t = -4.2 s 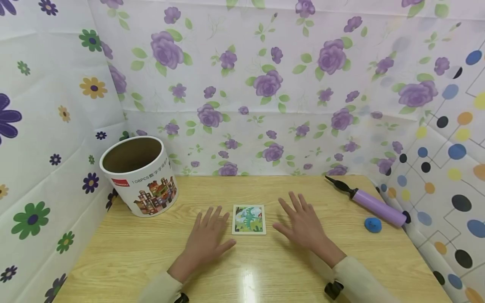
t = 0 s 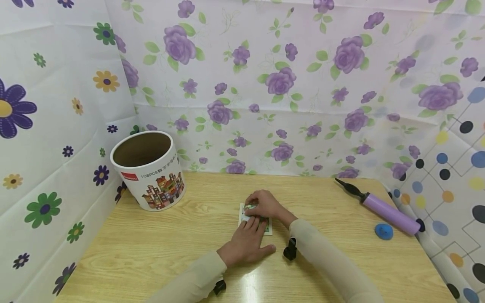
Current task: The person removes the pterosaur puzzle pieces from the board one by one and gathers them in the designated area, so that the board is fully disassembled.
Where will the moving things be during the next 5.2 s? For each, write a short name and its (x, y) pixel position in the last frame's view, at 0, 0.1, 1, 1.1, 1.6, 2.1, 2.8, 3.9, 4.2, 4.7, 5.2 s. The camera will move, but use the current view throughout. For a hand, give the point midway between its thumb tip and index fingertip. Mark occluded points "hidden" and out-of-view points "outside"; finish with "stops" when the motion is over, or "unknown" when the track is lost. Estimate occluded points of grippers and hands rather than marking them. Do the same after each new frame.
white and dark green corner puzzle piece: (247, 208) (247, 208) (247, 208) (247, 208) (246, 207) (248, 206) (276, 202) (286, 206) (286, 206) hidden hidden
right hand: (242, 207) (242, 206) (242, 206) (243, 206) (242, 205) (246, 201) (273, 196) (282, 200) (282, 200) (275, 199) (258, 201)

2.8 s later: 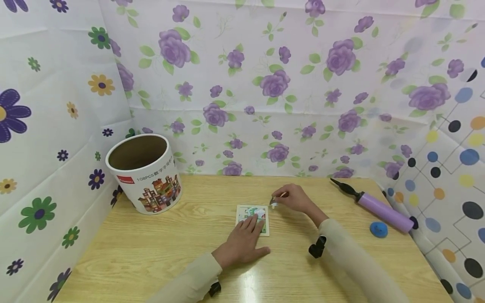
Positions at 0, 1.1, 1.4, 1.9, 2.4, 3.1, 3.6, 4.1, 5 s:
white and dark green corner puzzle piece: (273, 203) (283, 207) (282, 207) hidden hidden hidden hidden hidden hidden
teal and white edge puzzle piece: (252, 211) (252, 211) (252, 211) (252, 211) (252, 211) (252, 211) (252, 211) (252, 210) (265, 206)
right hand: (270, 196) (278, 200) (278, 201) (272, 200) (255, 202) (249, 207) (249, 208) (249, 206) (264, 200)

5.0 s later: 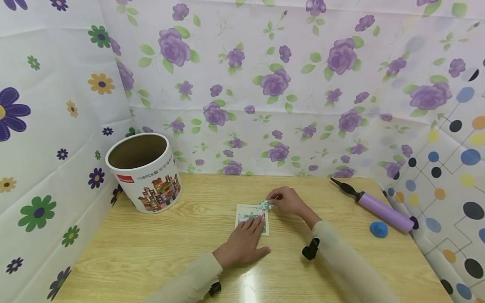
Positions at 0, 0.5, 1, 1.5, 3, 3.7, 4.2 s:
teal and white edge puzzle piece: (265, 205) (284, 204) (294, 205) (294, 206) hidden (298, 205) (298, 205)
right hand: (264, 199) (282, 199) (291, 200) (291, 201) (263, 201) (258, 207) (258, 208)

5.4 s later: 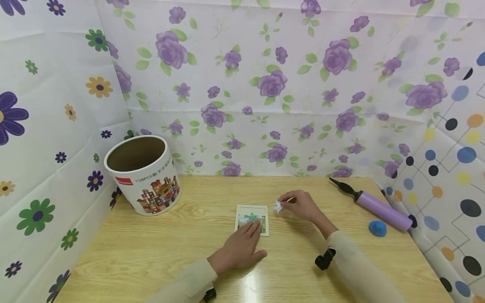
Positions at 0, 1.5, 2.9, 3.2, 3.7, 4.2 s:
pale blue corner puzzle piece: (278, 206) (307, 207) hidden (307, 207) stops
right hand: (276, 201) (303, 201) (272, 201) (260, 202) (245, 208) (238, 212)

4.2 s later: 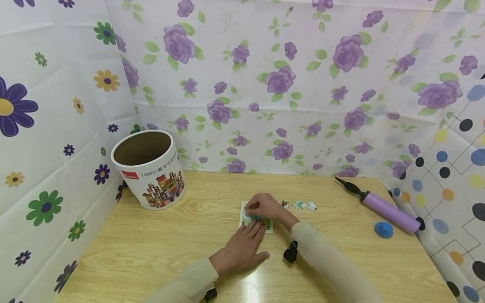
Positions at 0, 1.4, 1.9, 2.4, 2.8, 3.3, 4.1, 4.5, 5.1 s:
pale blue and green edge puzzle piece: (246, 216) (248, 215) (251, 212) (270, 211) (283, 211) (286, 215) stops
right hand: (242, 210) (243, 210) (246, 206) (265, 204) (278, 206) (281, 210) (281, 210) (273, 208) (260, 208)

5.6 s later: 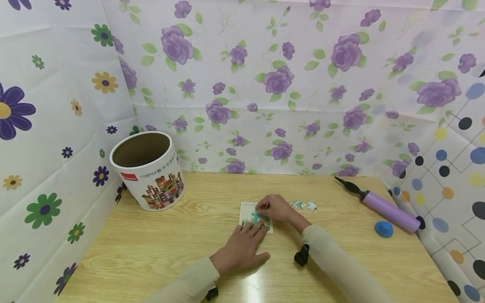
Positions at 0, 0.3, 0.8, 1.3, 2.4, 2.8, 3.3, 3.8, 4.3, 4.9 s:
teal puzzle piece with pterosaur body: (256, 216) (256, 216) (256, 216) (256, 217) (291, 212) (299, 215) (300, 217) (300, 218) (300, 220) hidden
right hand: (253, 209) (252, 211) (253, 209) (253, 208) (289, 204) (296, 207) (296, 210) (296, 210) (287, 207) (268, 208)

